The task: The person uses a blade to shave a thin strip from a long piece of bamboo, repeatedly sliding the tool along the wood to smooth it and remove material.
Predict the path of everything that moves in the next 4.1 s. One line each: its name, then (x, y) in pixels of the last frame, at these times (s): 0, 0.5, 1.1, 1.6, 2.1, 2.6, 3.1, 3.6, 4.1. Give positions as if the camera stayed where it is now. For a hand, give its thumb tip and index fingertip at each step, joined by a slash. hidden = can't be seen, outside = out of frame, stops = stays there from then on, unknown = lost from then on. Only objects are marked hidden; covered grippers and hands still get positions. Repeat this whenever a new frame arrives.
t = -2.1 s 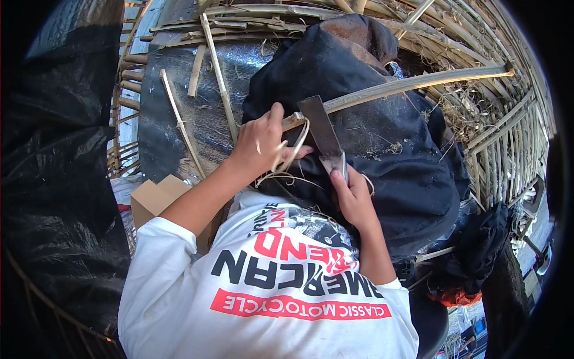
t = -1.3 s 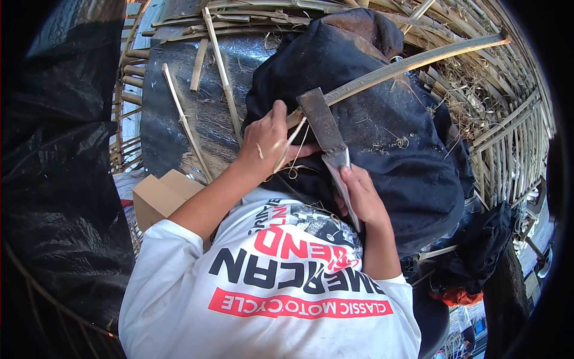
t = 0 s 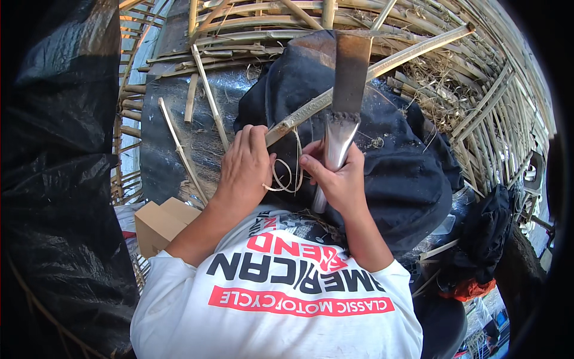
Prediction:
long split bamboo strip: (370, 73) (304, 41) (390, 71) (352, 89) (355, 91) (355, 93) (364, 95) (362, 92) (352, 89)
broad knife with metal handle: (343, 117) (407, 160) (479, 216) (410, 146) (432, 103) (418, 113) (431, 116) (416, 112) (392, 118)
left hand: (273, 154)/(264, 130) (254, 140)/(234, 121) (295, 138)/(263, 126) (280, 148)/(250, 133) (281, 144)/(254, 129) (280, 144)/(254, 127) (282, 144)/(255, 132) (280, 141)/(250, 132) (280, 143)/(251, 128)
right hand: (300, 158)/(312, 147) (352, 193)/(368, 184) (464, 216)/(473, 216) (405, 164)/(401, 161) (429, 112)/(422, 118) (414, 122)/(408, 125) (424, 121)/(419, 123) (414, 120)/(408, 121) (399, 125)/(397, 128)

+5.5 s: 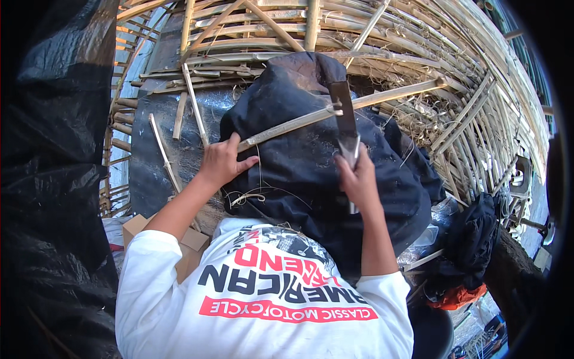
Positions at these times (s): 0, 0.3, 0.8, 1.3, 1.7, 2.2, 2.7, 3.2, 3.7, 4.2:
long split bamboo strip: (330, 110) (331, 109) (332, 107) (336, 105) (335, 108) (329, 106) (335, 102) (335, 99) (334, 97) (332, 114)
broad knife with metal handle: (348, 140) (347, 136) (344, 139) (360, 132) (313, 148) (339, 140) (316, 146) (294, 167) (299, 167) (308, 140)
left hand: (262, 157)/(237, 143) (263, 158)/(239, 142) (267, 158)/(242, 142) (266, 158)/(243, 142) (266, 160)/(243, 142) (265, 159)/(243, 144) (266, 160)/(246, 144) (265, 162)/(244, 142) (269, 176)/(245, 142) (251, 187)/(238, 155)
right hand: (347, 151)/(353, 146) (339, 154)/(346, 150) (330, 158)/(338, 153) (336, 150)/(341, 145) (317, 161)/(330, 155) (313, 161)/(325, 153) (306, 170)/(316, 166) (297, 188)/(309, 180) (295, 187)/(305, 183) (278, 174)/(291, 157)

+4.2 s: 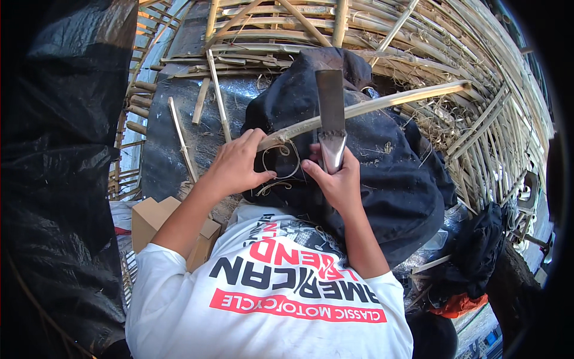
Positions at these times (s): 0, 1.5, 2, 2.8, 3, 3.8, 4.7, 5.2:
long split bamboo strip: (357, 109) (433, 111) (405, 72) (384, 112) (361, 108) (359, 109) (365, 113) (364, 112)
broad knife with metal handle: (333, 133) (412, 161) (443, 175) (414, 152) (407, 136) (409, 126) (424, 127) (387, 135)
left hand: (273, 176)/(263, 143) (343, 189)/(335, 156) (339, 149)/(329, 140) (294, 150)/(289, 140) (278, 147)/(274, 139) stops
right hand: (302, 163)/(315, 148) (372, 166)/(381, 165) (415, 171)/(424, 170) (401, 164)/(400, 167) (401, 143)/(397, 149) (401, 129)/(402, 134) (404, 135)/(404, 140) (381, 143)/(387, 145)

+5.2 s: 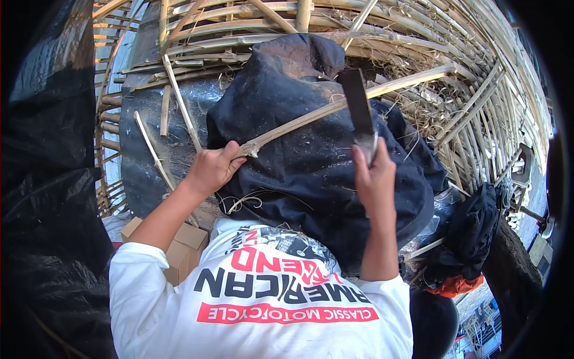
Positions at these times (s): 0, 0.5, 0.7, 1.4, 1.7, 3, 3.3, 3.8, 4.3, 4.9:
broad knife with metal handle: (365, 135) (371, 132) (364, 132) (374, 126) (375, 127) (365, 121) (377, 125) (365, 130) (368, 133) (326, 149)
right hand: (358, 145)/(365, 145) (349, 145)/(354, 145) (356, 143)/(359, 143) (343, 142)/(350, 144) (346, 143)/(351, 142) (343, 140)/(347, 139) (332, 150)/(337, 148) (335, 148)/(342, 143) (334, 157)/(340, 149) (324, 166)/(329, 153)

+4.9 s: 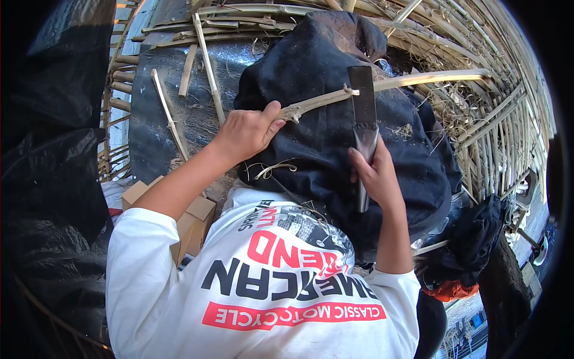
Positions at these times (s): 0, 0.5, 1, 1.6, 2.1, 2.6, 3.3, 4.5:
long split bamboo strip: (378, 85) (378, 89) (385, 86) (384, 83) (381, 83) (382, 79) (378, 74) (369, 72)
broad knife with metal handle: (365, 128) (356, 133) (347, 133) (344, 133) (333, 136) (322, 139) (323, 140) (333, 133)
left hand: (285, 122)/(275, 112) (284, 123)/(275, 113) (282, 124)/(274, 114) (287, 133)/(270, 113) (294, 148)/(271, 112) (295, 155)/(269, 110) (292, 154)/(264, 111) (292, 155)/(264, 113)
right hand: (362, 144)/(367, 133) (351, 149)/(355, 144) (347, 149)/(355, 140) (341, 150)/(352, 146) (333, 157)/(347, 146) (321, 159)/(335, 148) (322, 164)/(332, 156) (327, 161)/(330, 150)

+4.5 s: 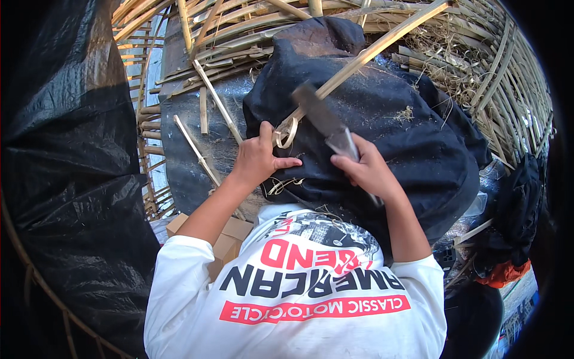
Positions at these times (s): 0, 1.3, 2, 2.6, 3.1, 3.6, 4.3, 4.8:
long split bamboo strip: (352, 67) (354, 70) (356, 75) (357, 76) (345, 52) outside outside (351, 29)
broad knife with metal handle: (336, 136) (336, 146) (343, 150) (353, 138) (361, 164) (416, 168) (456, 154) (470, 177)
left hand: (303, 165)/(270, 133) (304, 165)/(271, 134) (307, 167)/(274, 136) (308, 171)/(275, 138) (289, 169)/(267, 139) (374, 132)/(380, 137) (261, 29)/(258, 18) (285, 24)/outside
right hand: (336, 164)/(338, 152) (337, 174)/(340, 167) (347, 171)/(346, 158) (350, 167)/(349, 150) (355, 181)/(361, 167) (380, 183)/(394, 161) (410, 157)/(428, 157) (434, 179)/(436, 169)

